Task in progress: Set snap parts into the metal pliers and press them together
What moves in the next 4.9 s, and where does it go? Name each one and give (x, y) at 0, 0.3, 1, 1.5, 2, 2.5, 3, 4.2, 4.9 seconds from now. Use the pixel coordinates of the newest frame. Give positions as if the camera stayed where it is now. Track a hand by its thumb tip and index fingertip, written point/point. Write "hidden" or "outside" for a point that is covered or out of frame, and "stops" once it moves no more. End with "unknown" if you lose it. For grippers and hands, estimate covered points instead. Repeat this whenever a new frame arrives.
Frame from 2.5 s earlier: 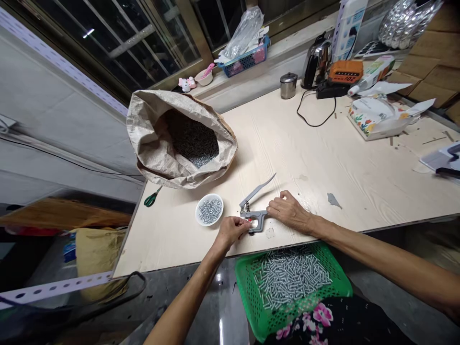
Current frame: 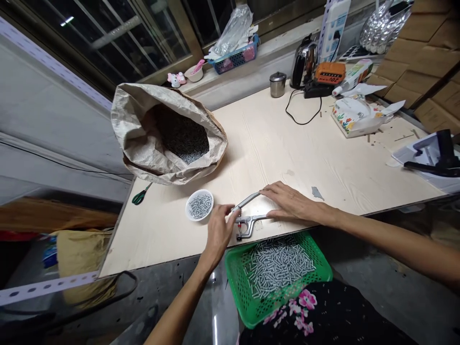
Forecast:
left hand: (241, 212)/(237, 209) (241, 228)/(236, 235) (221, 232)/(223, 238) (192, 199)/(194, 199) (190, 202)/(196, 202) (229, 220)/(227, 222) (239, 226)/(235, 232) (244, 228)/(239, 229) (257, 212)/(255, 207)
right hand: (268, 216)/(260, 197) (262, 216)/(262, 215) (261, 213)/(263, 218) (261, 213)/(262, 216) (260, 212)/(261, 215) (260, 211)/(261, 216) (260, 214)/(261, 217) (262, 221)/(257, 205) (261, 209)/(260, 205)

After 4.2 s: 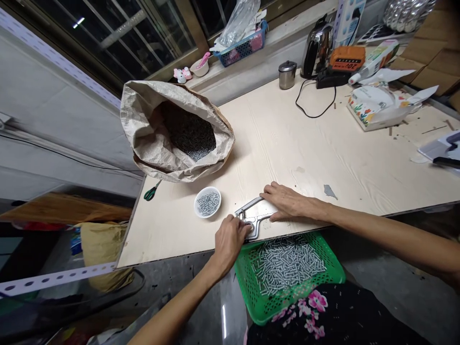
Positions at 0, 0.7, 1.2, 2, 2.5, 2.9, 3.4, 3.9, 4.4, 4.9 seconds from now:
silver metal snap pliers: (254, 220) (261, 209) (252, 217) (252, 216) (252, 215) (251, 218) (251, 217) (254, 220) stops
left hand: (251, 225)/(246, 226) (265, 209)/(263, 204) (247, 225)/(241, 234) (205, 196)/(205, 199) (208, 201)/(210, 203) (242, 224)/(242, 227) (243, 226)/(243, 231) (249, 232)/(243, 241) (251, 231)/(242, 240) unknown
right hand: (271, 219)/(264, 203) (269, 207)/(268, 202) (265, 212)/(265, 211) (265, 210)/(265, 212) (264, 210)/(266, 212) (265, 209)/(267, 213) (265, 209)/(268, 213) (266, 212)/(270, 216) (258, 190)/(259, 193) (256, 198)/(255, 191)

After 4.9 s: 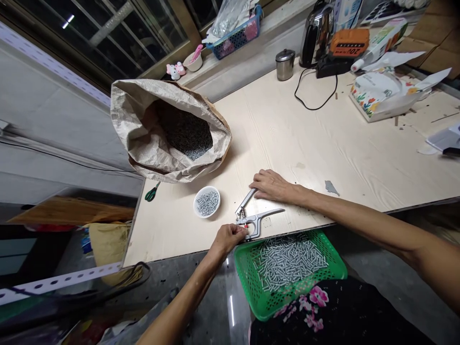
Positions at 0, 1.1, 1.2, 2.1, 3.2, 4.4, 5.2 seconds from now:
silver metal snap pliers: (255, 218) (264, 210) (266, 209) (249, 213) (250, 208) (246, 204) (246, 204)
right hand: (256, 197)/(254, 189) (274, 214)/(270, 204) (271, 207)/(272, 205) (264, 207)/(266, 209) (265, 202)/(264, 200) (267, 215)/(258, 201) (207, 210)/(206, 209)

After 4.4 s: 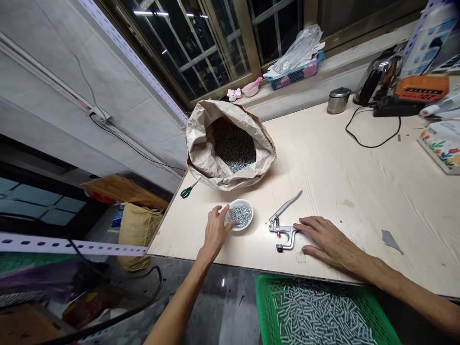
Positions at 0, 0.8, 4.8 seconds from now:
left hand: (234, 220)/(230, 207) (234, 217)/(236, 218) (265, 236)/(267, 238)
right hand: (304, 245)/(295, 227) (239, 220)/(237, 219) unknown

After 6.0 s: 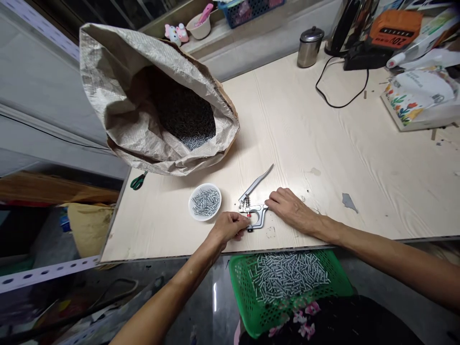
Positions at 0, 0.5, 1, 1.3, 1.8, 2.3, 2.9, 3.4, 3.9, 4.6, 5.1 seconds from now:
silver metal snap pliers: (259, 209) (259, 212) (260, 215) (262, 217) (262, 221) (268, 213) (269, 207) (259, 221) (258, 221) (256, 216) (254, 217)
left hand: (254, 220)/(249, 226) (259, 225)/(250, 230) (259, 229)/(252, 235) (260, 232)/(253, 236) (262, 234)/(253, 240) (277, 226)/(270, 202) (274, 211)/(270, 199) (245, 230)/(242, 237) (244, 229)/(243, 237) (228, 228)/(232, 236) (202, 205)/(202, 203)
right hand: (271, 206)/(269, 209) (267, 212)/(266, 205) (275, 217)/(259, 186) (278, 220)/(263, 188) (277, 222)/(265, 193) (278, 222)/(269, 201) (277, 207)/(274, 203) (274, 215)/(273, 214) (271, 215)/(275, 219) (271, 214)/(272, 217) (272, 214)/(271, 217)

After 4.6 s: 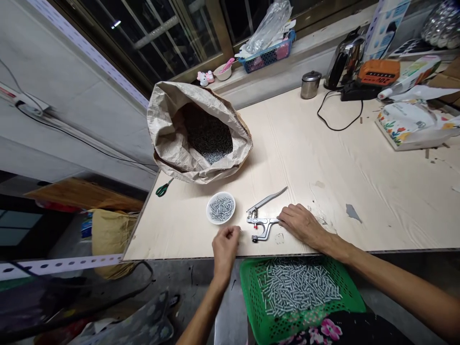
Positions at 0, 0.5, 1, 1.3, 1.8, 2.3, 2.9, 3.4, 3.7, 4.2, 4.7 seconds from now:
silver metal snap pliers: (267, 221) (265, 222) (265, 222) (265, 221) (265, 221) (266, 224) (268, 230) (269, 231) (272, 228) (278, 223) (267, 234)
left hand: (241, 230)/(245, 238) (219, 209)/(218, 208) (216, 208)/(218, 206) (245, 224)/(245, 225) (258, 228)/(253, 234) (264, 235)/(252, 242) (264, 241)/(258, 249) (262, 241)/(259, 249) (275, 233)/(271, 215) (282, 227)/(280, 223) (253, 237)/(248, 244)
right hand: (280, 220)/(281, 223) (281, 220)/(280, 223) (280, 220)/(281, 223) (279, 220)/(281, 222) (279, 219)/(282, 222) (280, 219)/(282, 223) (277, 233)/(267, 202) (287, 233)/(281, 210) (287, 233)/(284, 215) (285, 226)/(286, 223) (284, 232)/(282, 229)

